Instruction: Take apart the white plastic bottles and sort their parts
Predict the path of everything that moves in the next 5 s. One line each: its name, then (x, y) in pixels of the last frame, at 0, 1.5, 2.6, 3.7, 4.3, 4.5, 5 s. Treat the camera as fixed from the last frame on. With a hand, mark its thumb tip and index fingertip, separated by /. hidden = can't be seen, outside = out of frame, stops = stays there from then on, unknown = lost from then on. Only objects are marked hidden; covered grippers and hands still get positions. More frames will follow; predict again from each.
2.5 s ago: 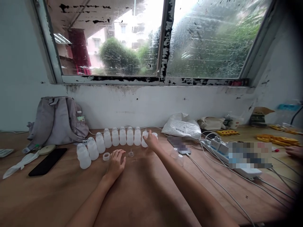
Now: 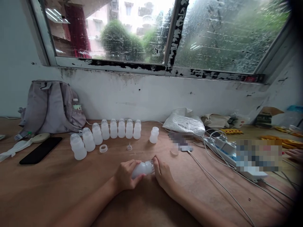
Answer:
white plastic baby bottle: (141, 170) (146, 129) stops
white plastic baby bottle: (154, 135) (154, 135) (154, 135) (154, 135) (154, 135) (157, 135) (162, 134)
clear dome bottle cap: (152, 167) (146, 123) stops
white screw ring: (103, 148) hidden (135, 155) (143, 153) (143, 156) (138, 150) (131, 144)
clear silicone nipple: (130, 147) (130, 147) (143, 152) (145, 152) (141, 155) (135, 151) (131, 150)
left hand: (143, 176)/(143, 164) (108, 151)/(110, 141) (140, 160)/(139, 153) (138, 159)/(142, 151) (142, 153)/(141, 150) (135, 147)/(136, 148) (128, 143)/(129, 145)
right hand: (155, 159)/(153, 166) (138, 136)/(139, 132) (143, 151)/(142, 147) (146, 152)/(146, 151) (142, 153)/(142, 149) (151, 144)/(152, 141) (157, 138)/(162, 134)

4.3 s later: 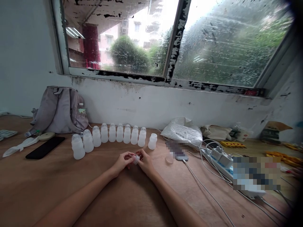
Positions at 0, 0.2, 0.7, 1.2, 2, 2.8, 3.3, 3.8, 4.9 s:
white plastic baby bottle: (152, 142) (152, 141) (158, 141) (139, 154) (141, 156) stops
white screw ring: (136, 160) (132, 153) (126, 148) (129, 151) (129, 152) (129, 151) (129, 152) (128, 152) (131, 154)
clear silicone nipple: (134, 158) (129, 154) (125, 153) hidden hidden hidden hidden hidden hidden
left hand: (135, 157)/(135, 154) (130, 151)/(131, 151) (124, 146)/(125, 149) (127, 148)/(127, 150) (127, 147)/(127, 153) (127, 148)/(128, 151) (127, 148)/(127, 153) (127, 148)/(127, 153) (129, 151)/(129, 149)
right hand: (136, 157)/(136, 154) (146, 150)/(148, 147) (152, 144)/(158, 141) (141, 159)/(140, 149) (141, 160)/(142, 151) (142, 160)/(142, 151) (142, 160)/(143, 150) (140, 161)/(141, 152) (143, 156)/(142, 155)

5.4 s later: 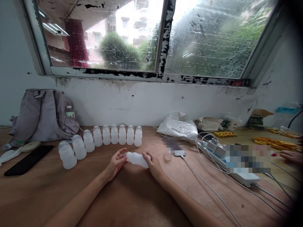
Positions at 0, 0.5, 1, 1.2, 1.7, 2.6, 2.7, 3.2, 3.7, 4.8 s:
white plastic baby bottle: (139, 160) (140, 161) (143, 164) (137, 159) (130, 165) (130, 167) (130, 167) (131, 168) (135, 169) (131, 170)
clear dome bottle cap: (167, 157) (167, 157) (167, 157) (167, 157) (167, 157) (157, 157) (154, 159) (149, 156) (143, 152) (132, 149)
white screw ring: (129, 156) (130, 159) (134, 162) (127, 152) (125, 153) (132, 154) (132, 154) (134, 155) (141, 158) hidden
clear silicone nipple: hidden hidden hidden (123, 148) (122, 148) (133, 148) (134, 148) (135, 150) hidden hidden
left hand: (127, 156)/(127, 149) (131, 159)/(132, 156) (134, 166)/(134, 161) (132, 161)/(131, 153) (129, 154)/(130, 151) (138, 167)/(135, 159) (139, 169)/(136, 160) (139, 171)/(137, 161) (140, 177)/(141, 169) (136, 176)/(136, 171)
right hand: (144, 154)/(143, 160) (144, 152)/(145, 160) (143, 156)/(141, 168) (142, 154)/(137, 164) (132, 167)/(132, 163) (157, 151)/(157, 151) (154, 152)/(157, 154) (149, 153)/(150, 150) (148, 149)/(145, 148) (135, 151)/(137, 149)

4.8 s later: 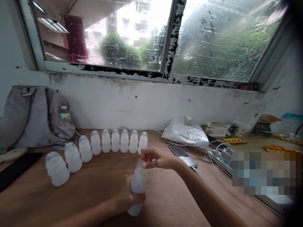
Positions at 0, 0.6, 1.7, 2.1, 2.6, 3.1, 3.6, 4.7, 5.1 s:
white plastic baby bottle: (137, 191) (157, 145) (151, 146) stops
white plastic baby bottle: (58, 170) (58, 170) (58, 170) (58, 170) (58, 170) (58, 170) (55, 166) (141, 185) (133, 184)
clear dome bottle cap: (141, 168) (162, 137) (153, 137) stops
clear dome bottle cap: (53, 159) (53, 159) (53, 159) (53, 159) (53, 159) (53, 159) (53, 156) (154, 174) (166, 164)
white screw ring: hidden hidden hidden hidden hidden hidden hidden (151, 178) (144, 172)
left hand: (144, 200)/(143, 192) (136, 184)/(137, 168) (137, 184)/(141, 177) (137, 185)/(139, 179) (124, 170)/(118, 162) (108, 179)/(111, 168) (65, 171)/(50, 166) (147, 194)/(143, 189) (137, 179)/(141, 185)
right hand: (143, 169)/(145, 165) (162, 138)/(159, 135) (148, 152)/(154, 139) (155, 150)/(167, 143) (149, 167)/(148, 165) (149, 168)/(149, 165) (157, 165)/(151, 165) (157, 164)/(153, 172) (163, 160)/(162, 159)

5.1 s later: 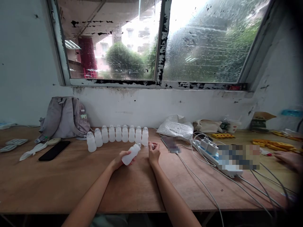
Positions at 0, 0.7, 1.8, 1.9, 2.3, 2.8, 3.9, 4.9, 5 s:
white plastic baby bottle: (130, 156) (136, 156) (132, 159) (133, 158) (128, 156) (126, 154) (125, 151) (87, 150) (83, 150)
clear dome bottle cap: (153, 146) hidden hidden hidden hidden hidden hidden (147, 150) (147, 150)
clear silicone nipple: (140, 145) hidden hidden hidden hidden hidden (135, 152) (132, 151) (132, 153)
left hand: (131, 151)/(135, 157) (139, 159)/(138, 156) (132, 151)/(140, 159) (132, 151)/(139, 159) (129, 149)/(135, 157) (126, 147)/(132, 155) (125, 146)/(130, 151) unknown
right hand: (150, 143)/(151, 143) (139, 144)/(139, 145) (138, 144)/(139, 148) (138, 143)/(139, 148) (136, 145)/(138, 150) (138, 147)/(137, 141) (142, 147)/(141, 146) (134, 152)/(134, 147) (133, 152)/(134, 146)

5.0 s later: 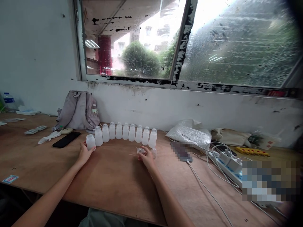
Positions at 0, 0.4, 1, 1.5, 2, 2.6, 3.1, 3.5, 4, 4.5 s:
white plastic baby bottle: (98, 137) (98, 137) (98, 137) (98, 137) (98, 137) (98, 137) (98, 137) (100, 132) (103, 128) (126, 149)
white screw ring: (141, 151) (137, 151) (127, 150) (122, 153) (121, 153) (115, 145) (114, 144) stops
clear silicone nipple: (137, 153) (136, 152) (126, 149) (123, 152) (123, 152) (131, 147) (130, 147) (130, 146) (130, 146) hidden
left hand: (95, 146)/(87, 141) (108, 152)/(107, 144) (124, 156)/(130, 148) (123, 158)/(125, 151) (123, 157)/(124, 150) (114, 147)/(115, 145) (112, 146)/(114, 145) (106, 130)/(104, 124) (107, 124)/(106, 119) (130, 149)/(127, 140)
right hand: (138, 152)/(140, 146) (137, 152)/(139, 149) (127, 150)/(130, 151) (124, 156)/(125, 156) (125, 155)/(124, 156) (134, 151)/(134, 146) (134, 152)/(130, 152) (134, 152)/(130, 150) (136, 151)/(132, 148) (138, 147)/(136, 145)

